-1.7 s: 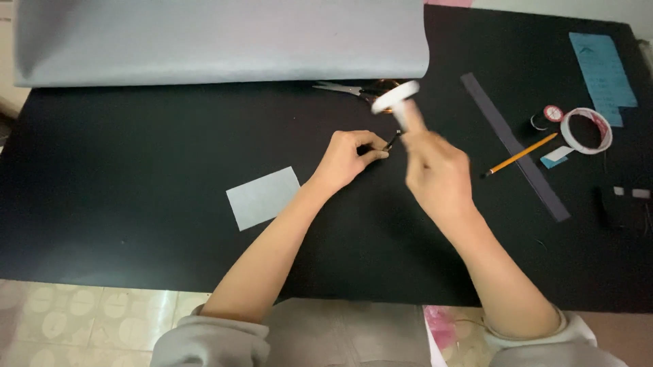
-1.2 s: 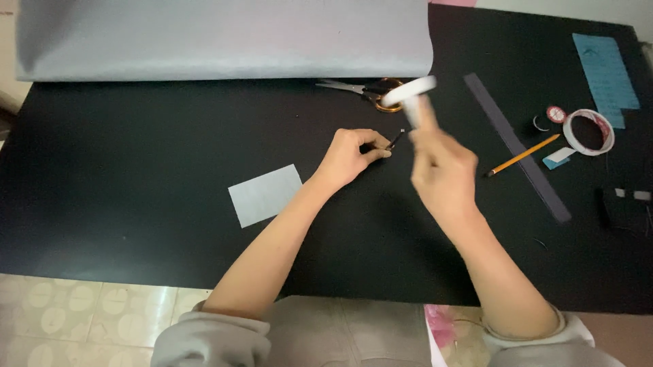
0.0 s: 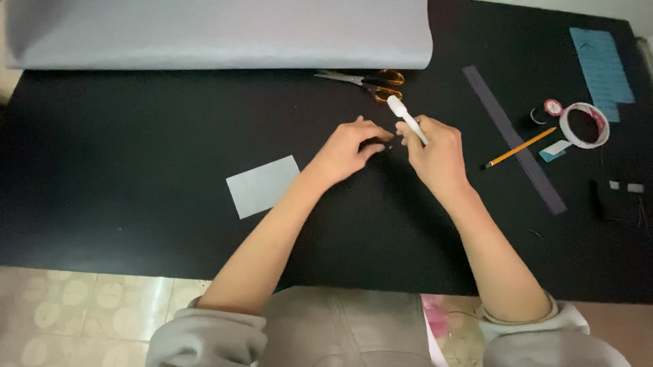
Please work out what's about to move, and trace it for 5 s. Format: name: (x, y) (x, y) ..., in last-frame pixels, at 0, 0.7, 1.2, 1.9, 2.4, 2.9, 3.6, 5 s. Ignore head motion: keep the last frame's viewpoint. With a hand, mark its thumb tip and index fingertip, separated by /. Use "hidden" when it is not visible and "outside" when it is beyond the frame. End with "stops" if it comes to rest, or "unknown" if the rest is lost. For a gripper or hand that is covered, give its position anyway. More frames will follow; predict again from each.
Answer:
small white mallet: (405, 115) (405, 116) (381, 136) (415, 132) (378, 145) (373, 147) (379, 143) (400, 126)
left hand: (387, 145)/(394, 140) (379, 149)/(389, 140) (377, 152)/(379, 136) (381, 151)/(389, 138) (381, 151)/(388, 140) (383, 154)/(387, 149) (379, 151)/(384, 145) (397, 153)/(390, 144)
right hand: (401, 126)/(405, 138) (400, 128)/(402, 138) (394, 139)/(394, 147) (403, 135)/(417, 138) (390, 144)/(394, 139) (388, 149)/(396, 144) (388, 145)/(393, 143) (398, 142)/(403, 132)

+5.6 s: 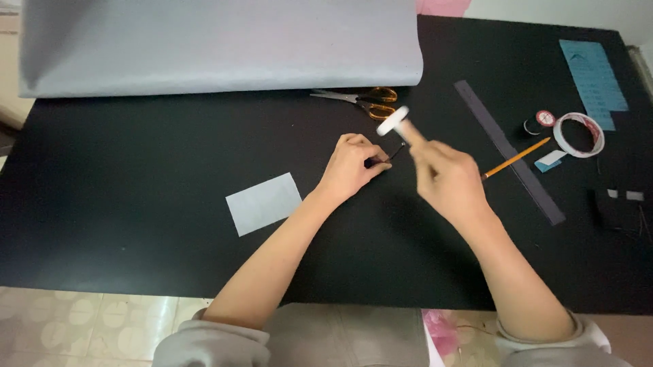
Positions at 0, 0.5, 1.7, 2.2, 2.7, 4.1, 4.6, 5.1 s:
small white mallet: (398, 126) (395, 128) (402, 124) (403, 126) (400, 128) (409, 128) (416, 117) (399, 133)
right hand: (418, 157)/(404, 150) (416, 154)/(401, 129) (422, 154)/(408, 128) (422, 156)/(409, 130) (418, 159)/(404, 132) (427, 159)/(415, 133) (433, 155)/(426, 122) (414, 164)/(407, 155)

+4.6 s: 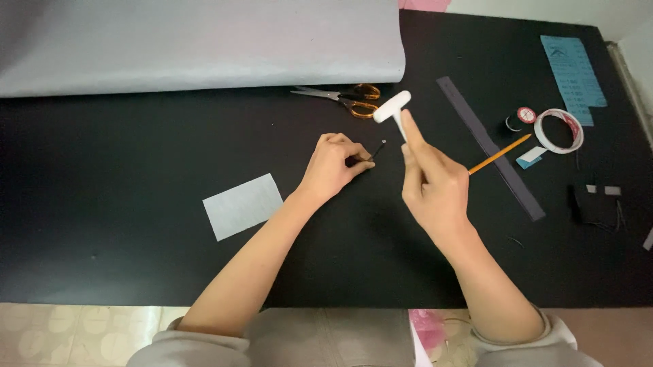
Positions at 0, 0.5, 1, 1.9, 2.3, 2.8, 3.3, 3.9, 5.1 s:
small white mallet: (396, 113) (379, 130) (389, 118) (381, 123) (390, 115) (375, 129) (374, 129) (376, 133) (384, 124)
right hand: (413, 152)/(406, 119) (395, 162)/(388, 152) (407, 154)/(396, 123) (399, 154)/(387, 129) (408, 154)/(400, 123) (396, 159)/(382, 139) (392, 159)/(384, 139) (372, 148)/(381, 162) (382, 140)/(378, 150)

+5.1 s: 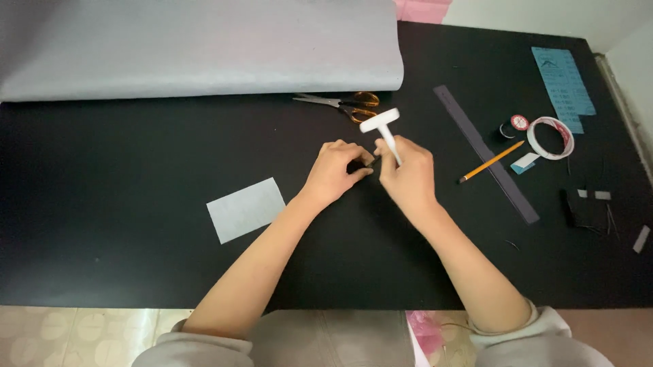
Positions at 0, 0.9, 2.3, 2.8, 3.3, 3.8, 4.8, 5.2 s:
small white mallet: (384, 128) (382, 127) (390, 158) (464, 99) (384, 134) (378, 126) (375, 130) (378, 134)
metal pronged stitching chisel: (375, 161) (371, 160) (369, 164) (406, 136) (387, 175) hidden hidden hidden
black leather piece: (362, 180) (362, 180) (362, 180) (340, 162) (321, 141) (426, 240) (394, 232) (395, 227)
left hand: (370, 173)/(368, 166) (355, 166)/(370, 160) (351, 157)/(359, 158) (350, 149)/(352, 130) (331, 130)/(318, 126) (406, 199)/(364, 216) (394, 222)/(364, 228) (399, 224)/(367, 228)
right hand: (382, 144)/(378, 154) (375, 143)/(376, 153) (386, 160)/(392, 157) (438, 102)/(422, 125) (387, 145)/(396, 157) (400, 149)/(412, 163) (401, 173)/(408, 183) (404, 146)/(411, 157)

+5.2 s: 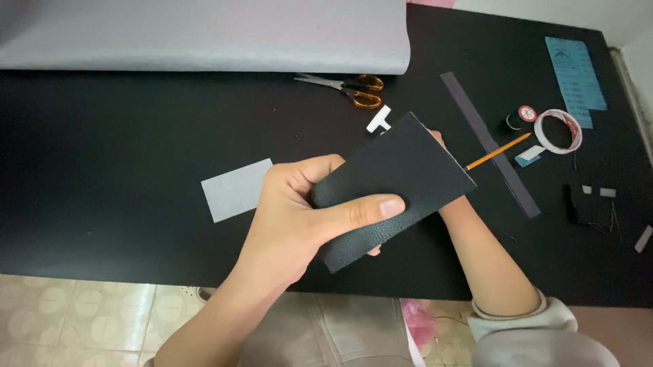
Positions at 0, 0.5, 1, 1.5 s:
small white mallet: (382, 121) (407, 105) (479, 89) (506, 97)
black leather piece: (391, 191) (354, 144) (422, 107) (453, 118)
left hand: (397, 206)/(364, 211) (363, 146)/(359, 168) (335, 153)/(338, 146) (237, 197)/(208, 177)
right hand: (408, 135)/(415, 147) (406, 129)/(412, 140) (447, 100)/(448, 112) (489, 99)/(485, 115)

